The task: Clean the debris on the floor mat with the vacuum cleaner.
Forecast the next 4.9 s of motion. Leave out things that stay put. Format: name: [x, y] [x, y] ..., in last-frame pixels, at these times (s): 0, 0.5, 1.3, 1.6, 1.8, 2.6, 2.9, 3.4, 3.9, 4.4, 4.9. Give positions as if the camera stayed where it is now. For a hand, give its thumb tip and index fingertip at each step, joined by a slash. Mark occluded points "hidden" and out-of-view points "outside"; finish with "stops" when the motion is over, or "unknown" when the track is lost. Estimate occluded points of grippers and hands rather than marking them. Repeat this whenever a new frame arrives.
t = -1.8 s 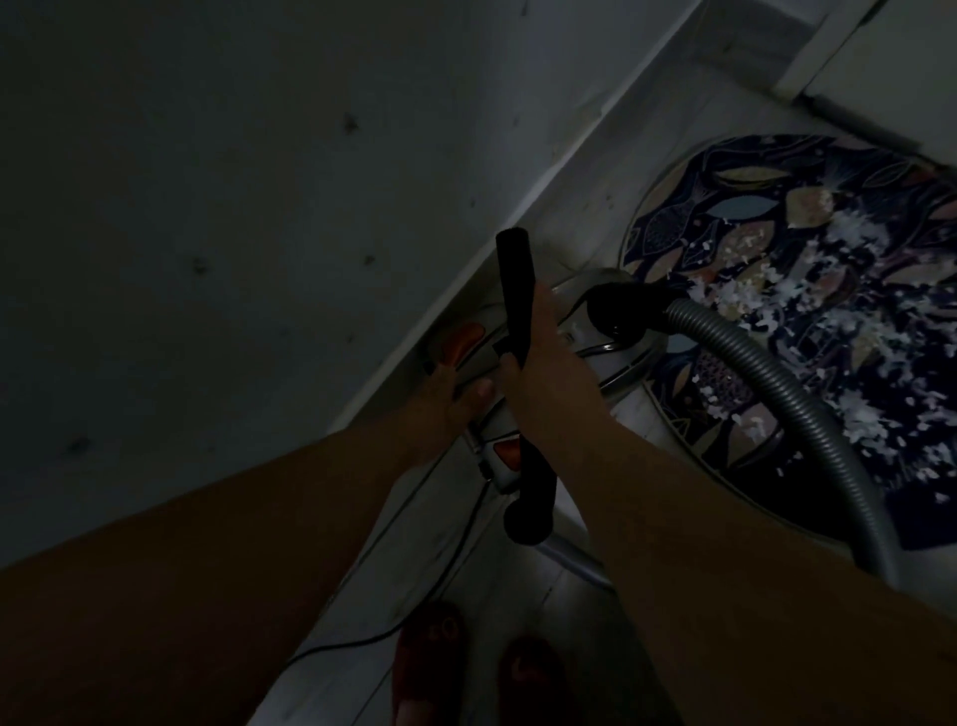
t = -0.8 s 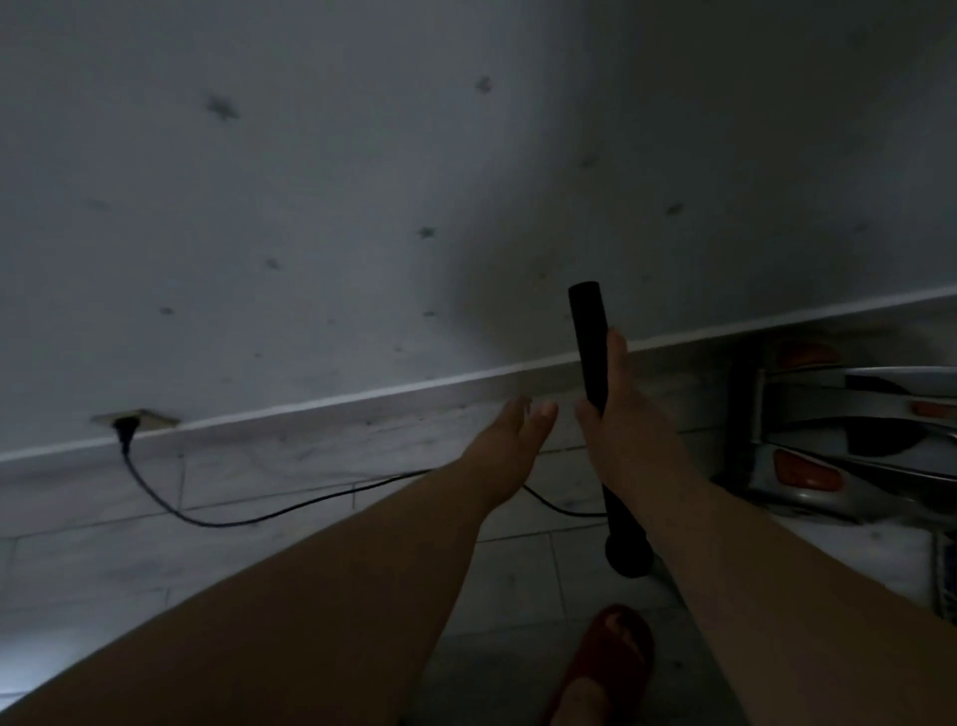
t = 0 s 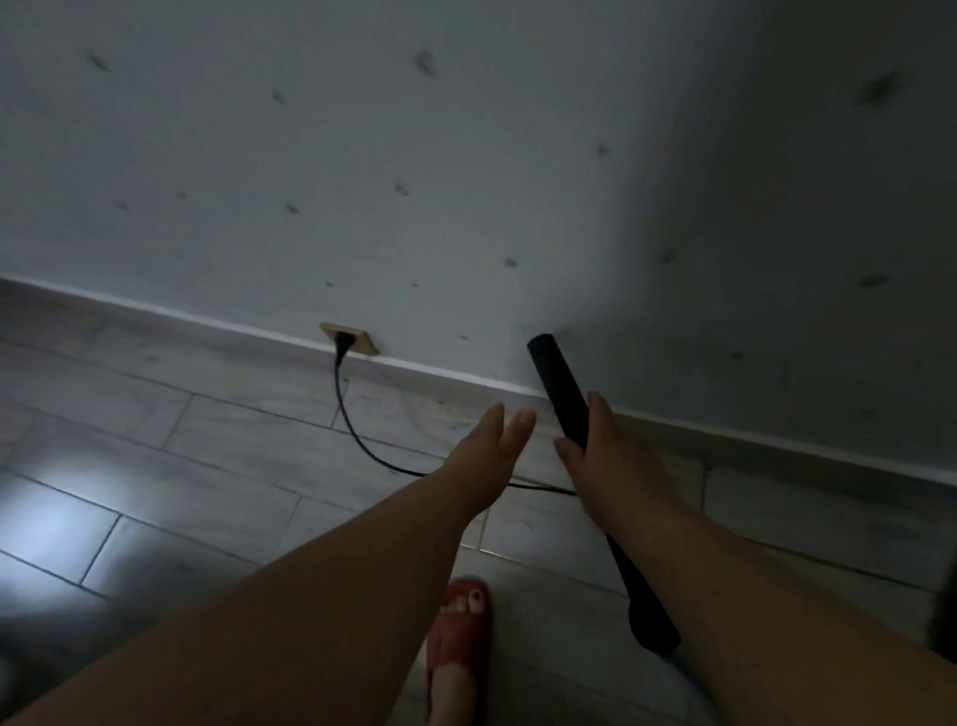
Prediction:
grey vacuum hose with black handle and nozzle: [594, 479] [450, 412] [413, 394] [413, 390] [412, 391] [458, 415] [535, 425] outside hidden hidden hidden
left hand: [531, 408]/[501, 399] [375, 358]/[356, 354] [342, 357]/[330, 356] [335, 351]/[333, 360] [331, 350]/[332, 360] [366, 327]/[358, 351] [461, 319]/[469, 368] outside unknown
right hand: [555, 430]/[588, 385] [415, 384]/[438, 379] [380, 374]/[400, 370] [379, 373]/[398, 373] [377, 375]/[396, 373] [414, 373]/[437, 370] [481, 366]/[505, 359] outside unknown

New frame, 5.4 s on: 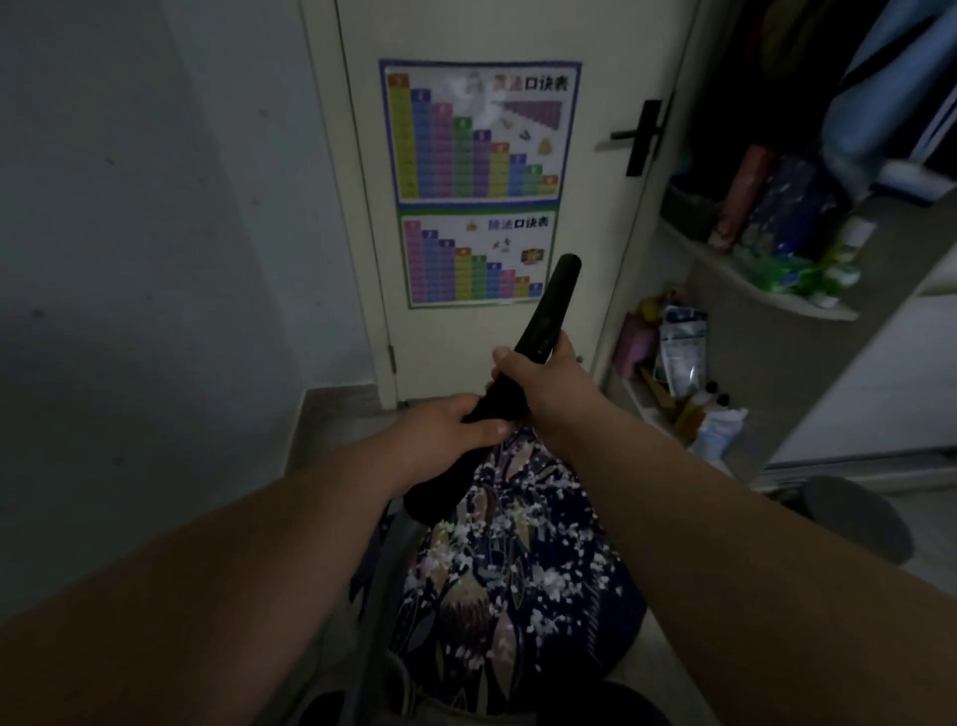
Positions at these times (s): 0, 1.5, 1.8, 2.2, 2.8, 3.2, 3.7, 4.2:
grey vacuum hose with black handle and nozzle: [511, 389] [639, 269] [626, 332] [639, 359] [644, 399] [626, 425] [629, 443] [661, 470]
left hand: [514, 422]/[505, 427] [680, 344]/[645, 332] [691, 389]/[651, 391] [703, 414]/[668, 413] [710, 430]/[674, 430] [682, 427]/[655, 438] [684, 455]/[664, 454] [680, 476]/[657, 482]
right hand: [488, 350]/[523, 333] [629, 265]/[617, 264] [621, 333]/[604, 333] [643, 365]/[626, 364] [687, 417]/[649, 400] [655, 435]/[630, 421] [653, 445]/[633, 435] [657, 458]/[639, 455]

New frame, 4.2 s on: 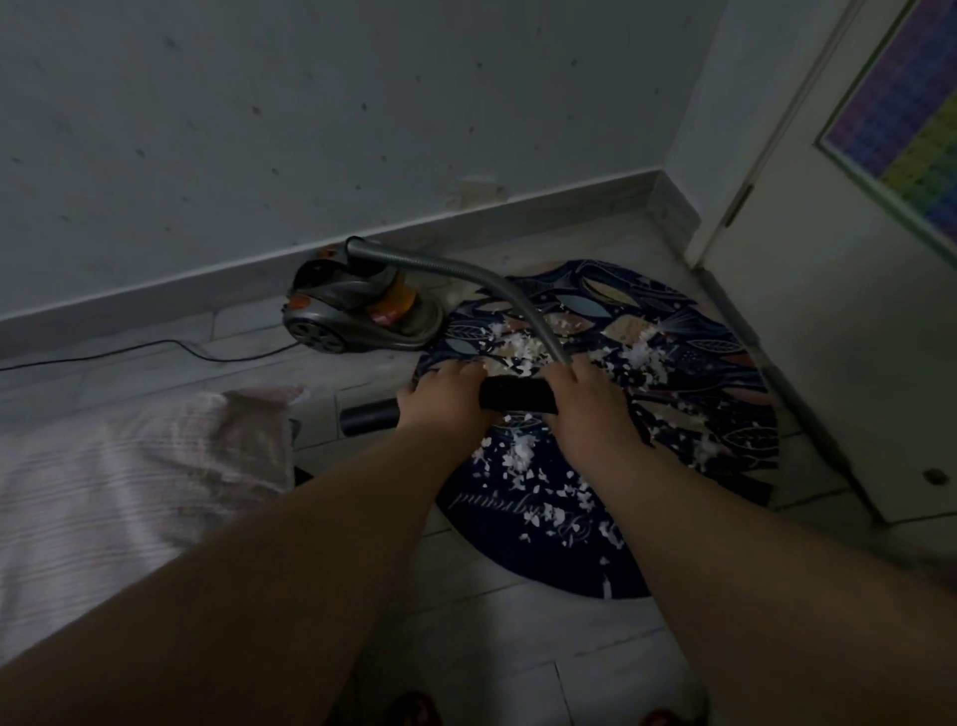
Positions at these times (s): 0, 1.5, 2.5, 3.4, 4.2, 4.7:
grey vacuum hose with black handle and nozzle: [517, 395] [664, 384] [676, 417] [578, 489] [561, 462] [578, 507]
left hand: [497, 403]/[483, 371] [564, 421]/[559, 375] [662, 489]/[632, 451] [563, 548]/[553, 512] [550, 511]/[541, 483] [555, 563]/[546, 533]
right hand: [553, 407]/[547, 374] [670, 397]/[613, 338] [674, 379]/[666, 371] [572, 469]/[577, 460] [557, 442]/[558, 435] [568, 479]/[608, 467]

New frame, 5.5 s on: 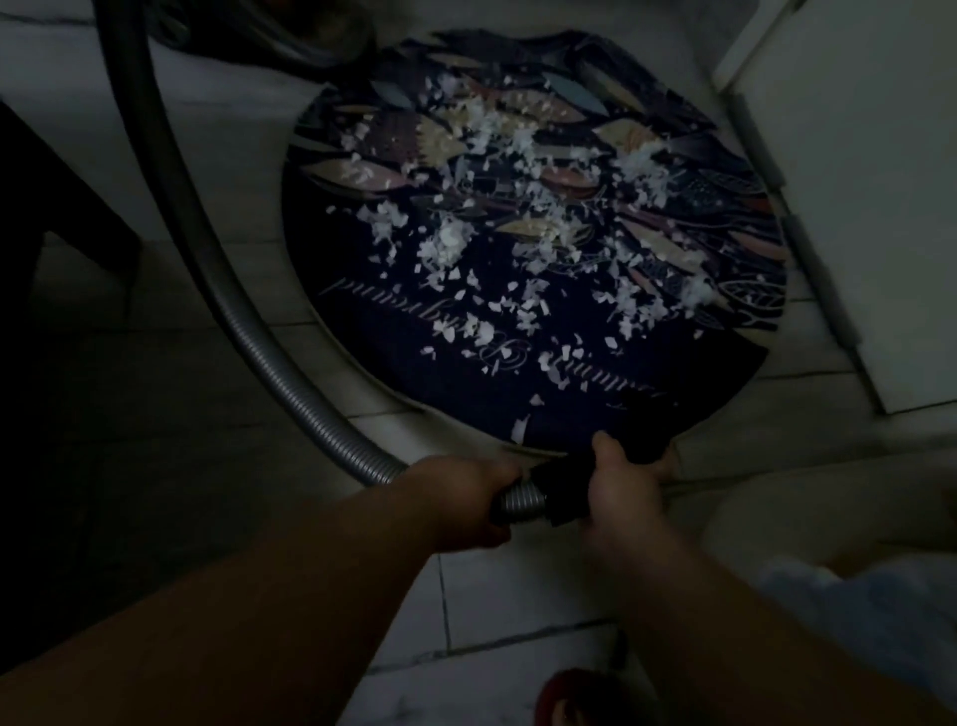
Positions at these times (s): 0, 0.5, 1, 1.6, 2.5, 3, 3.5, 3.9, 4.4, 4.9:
grey vacuum hose with black handle and nozzle: [583, 479] [543, 463] [548, 480] [553, 520] [513, 503] [437, 460] [549, 454] [489, 426] [448, 394] [465, 382]
left hand: [513, 518]/[524, 472] [470, 510]/[488, 460] [474, 534]/[485, 488] [476, 574]/[488, 519] [436, 557]/[448, 497] [358, 520]/[373, 456] [479, 503]/[482, 456] [435, 471]/[430, 436] [379, 437]/[383, 400] [406, 426]/[412, 387]
right hand: [599, 426]/[663, 445] [558, 424]/[619, 433] [565, 441]/[625, 448] [575, 474]/[637, 492] [536, 459]/[592, 467] [470, 411]/[529, 423] [573, 417]/[624, 439] [515, 385]/[578, 403] [467, 353]/[531, 376] [481, 341]/[544, 359]

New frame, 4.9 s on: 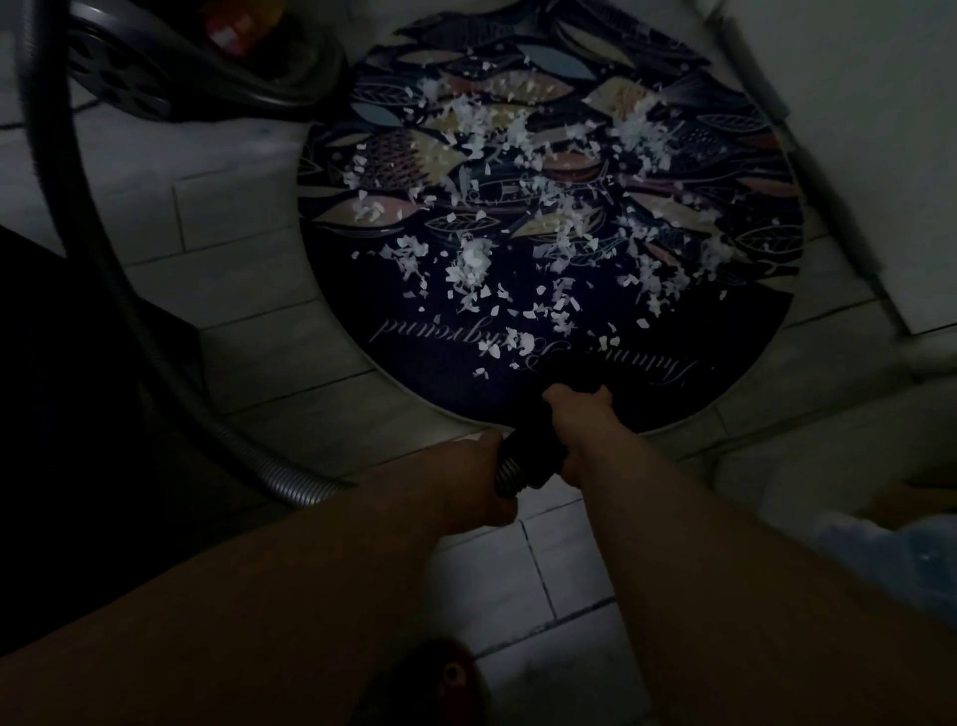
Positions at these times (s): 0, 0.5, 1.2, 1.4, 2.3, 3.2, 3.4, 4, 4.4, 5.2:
grey vacuum hose with black handle and nozzle: [544, 439] [546, 416] [545, 430] [545, 427] [505, 463] [603, 437] [623, 439] [638, 417] [636, 413] [631, 439]
left hand: [515, 500]/[503, 457] [522, 478]/[511, 433] [516, 494]/[505, 444] [515, 493]/[505, 449] [474, 546]/[463, 500] [579, 506]/[567, 457] [597, 501]/[584, 456] [604, 464]/[601, 434] [605, 464]/[602, 427] [594, 496]/[594, 458]
right hand: [547, 397]/[600, 392] [548, 377]/[598, 376] [550, 388]/[600, 386] [550, 387]/[601, 384] [506, 419]/[554, 401] [617, 398]/[661, 392] [637, 403]/[682, 395] [638, 378]/[686, 363] [642, 372]/[686, 362] [637, 402]/[683, 393]

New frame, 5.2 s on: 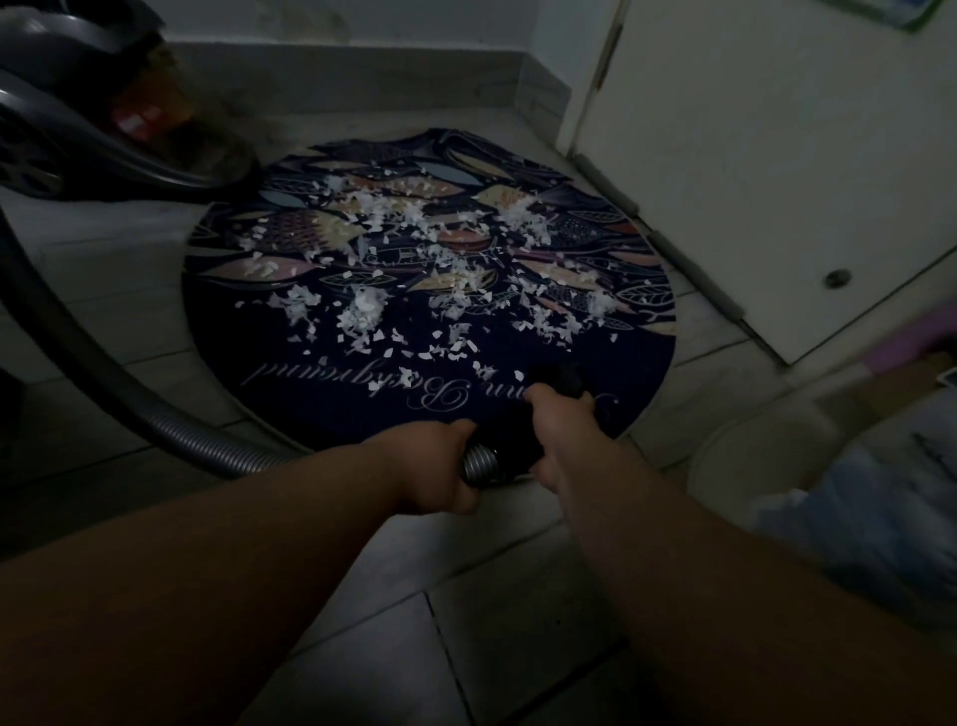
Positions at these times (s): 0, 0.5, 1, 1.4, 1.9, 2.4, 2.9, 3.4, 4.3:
grey vacuum hose with black handle and nozzle: [522, 431] [453, 451] [446, 469] [414, 468] [403, 472] [521, 443] [476, 435] [498, 428] [431, 394]
left hand: [480, 492]/[479, 453] [402, 533]/[393, 483] [396, 568]/[365, 503] [320, 575]/[296, 538] [297, 585]/[278, 541] [437, 531]/[418, 485] [394, 527]/[378, 475] [422, 507]/[397, 468] [342, 529]/[308, 480]
right hand: [523, 393]/[575, 389] [438, 405]/[497, 401] [424, 441]/[485, 423] [395, 435]/[458, 409] [380, 439]/[444, 421] [504, 416]/[566, 409] [454, 408]/[514, 394] [457, 417]/[536, 396] [378, 390]/[484, 351]

